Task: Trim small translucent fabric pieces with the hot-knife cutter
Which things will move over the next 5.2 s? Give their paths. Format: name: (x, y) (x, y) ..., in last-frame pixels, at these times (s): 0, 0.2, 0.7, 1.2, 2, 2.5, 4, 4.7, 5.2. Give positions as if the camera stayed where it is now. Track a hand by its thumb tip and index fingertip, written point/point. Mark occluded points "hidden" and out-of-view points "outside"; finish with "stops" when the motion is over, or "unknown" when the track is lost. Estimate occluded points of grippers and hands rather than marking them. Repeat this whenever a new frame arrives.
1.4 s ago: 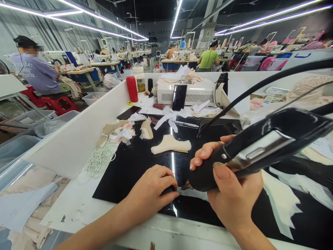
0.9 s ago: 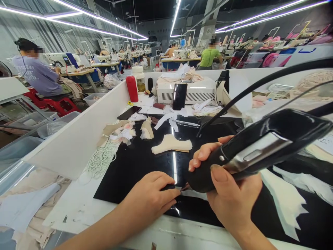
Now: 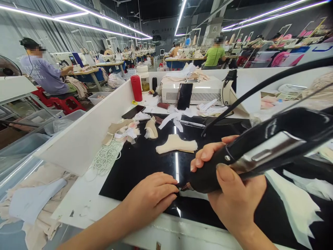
black hot-knife cutter: (260, 149) (256, 153) (296, 151) (314, 149) (282, 156) (271, 168) (322, 151) (324, 163) outside
translucent fabric piece: (193, 194) (190, 195) (201, 194) (204, 195) (204, 198) (197, 199) (198, 190) stops
left hand: (176, 195)/(181, 194) (173, 192)/(179, 192) (179, 201)/(184, 201) (192, 207)/(205, 184) (191, 218)/(208, 187) (194, 218)/(210, 185) (208, 220)/(206, 180) (209, 219)/(209, 178) (209, 221)/(209, 181)
right hand: (213, 159)/(223, 143) (212, 165)/(222, 148) (247, 160)/(255, 142) (251, 157)/(263, 141) (241, 160)/(252, 145) (240, 173)/(245, 152) (258, 158)/(273, 143) (261, 166)/(274, 150) (285, 190)/(285, 165)

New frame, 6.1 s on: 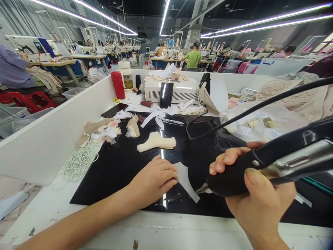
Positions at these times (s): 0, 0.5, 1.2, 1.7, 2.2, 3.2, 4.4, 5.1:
black hot-knife cutter: (278, 158) (266, 152) (259, 163) (262, 164) (261, 170) (281, 159) (269, 140) (269, 140)
translucent fabric piece: (183, 176) (183, 184) (184, 185) (186, 183) (185, 183) (186, 187) (179, 188) (179, 192)
left hand: (177, 181)/(181, 183) (180, 194)/(184, 189) (181, 196)/(185, 188) (179, 210)/(187, 193) (178, 212)/(188, 190) (185, 214)/(192, 196) (172, 179)/(173, 182) (176, 187)/(177, 178)
right hand: (241, 163)/(251, 146) (228, 156)/(239, 140) (225, 169)/(233, 149) (233, 170)/(240, 148) (232, 175)/(236, 152) (242, 161)/(253, 145) unknown

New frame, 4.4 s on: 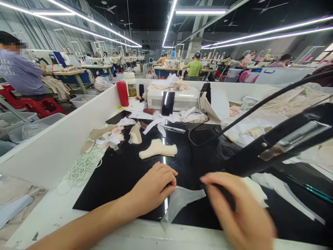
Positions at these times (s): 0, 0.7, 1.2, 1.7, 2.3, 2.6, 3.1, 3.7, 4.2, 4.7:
translucent fabric piece: (180, 197) (179, 203) (179, 197) (171, 170) (158, 146) (157, 148) (159, 148) (159, 145) (161, 143) (158, 147)
left hand: (174, 188)/(174, 191) (178, 196)/(178, 187) (182, 196)/(179, 189) (170, 167)/(165, 165) (154, 145)/(152, 142) (153, 147)/(154, 149) (154, 148)/(155, 150) (153, 146)/(154, 147) (168, 160)/(169, 160) (219, 213)/(224, 218)

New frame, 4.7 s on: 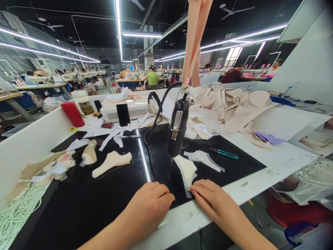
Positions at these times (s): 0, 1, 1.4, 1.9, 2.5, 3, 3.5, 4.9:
translucent fabric piece: (187, 172) (194, 151) (198, 125) (199, 187) (142, 204) (133, 202) (132, 200) (134, 203)
left hand: (168, 200)/(174, 202) (187, 204)/(188, 193) (188, 205)/(190, 192) (172, 176)/(178, 182) (144, 190)/(143, 191) (133, 189)/(131, 191) (131, 187)/(133, 188) (131, 191)/(133, 195)
right hand: (195, 191)/(187, 191) (194, 141)/(193, 146) (201, 118)/(199, 120) (216, 166)/(202, 175) (163, 189)/(161, 184) (156, 196)/(152, 192) (155, 201)/(149, 200) (149, 194)/(147, 201)

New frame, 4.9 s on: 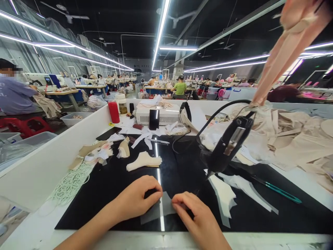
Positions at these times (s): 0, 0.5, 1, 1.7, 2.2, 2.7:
translucent fabric piece: (164, 206) (167, 203) (164, 201) (164, 201) (164, 200) (169, 201)
translucent fabric piece: (242, 185) (242, 185) (242, 185) (232, 178) (273, 184) (198, 203)
left hand: (161, 194)/(161, 198) (159, 202)/(167, 200) (155, 197)/(163, 195) (156, 196)/(162, 194) (154, 195)/(161, 193) (158, 202)/(165, 200)
right hand: (176, 203)/(174, 209) (179, 202)/(175, 205) (234, 191)/(230, 189) (236, 176)/(237, 175) (285, 170)/(280, 171) (200, 194)/(195, 195)

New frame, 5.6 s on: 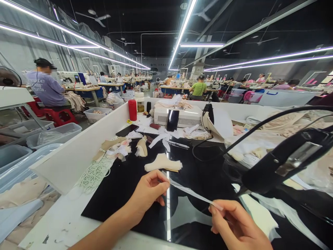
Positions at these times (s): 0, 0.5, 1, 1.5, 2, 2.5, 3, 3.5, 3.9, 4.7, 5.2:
translucent fabric piece: (191, 192) (187, 194) (183, 198) (187, 218) (187, 207) (185, 215) (187, 208) (184, 210) (184, 210) (187, 208) (187, 207)
left hand: (174, 184)/(167, 185) (172, 183)/(166, 184) (179, 197)/(173, 197) (182, 216)/(182, 198) (188, 203)/(177, 206) (191, 208)/(185, 212) (178, 211)/(178, 210) (178, 213)/(176, 220) (177, 213)/(175, 220) (190, 219)/(191, 215) (194, 224)/(189, 214)

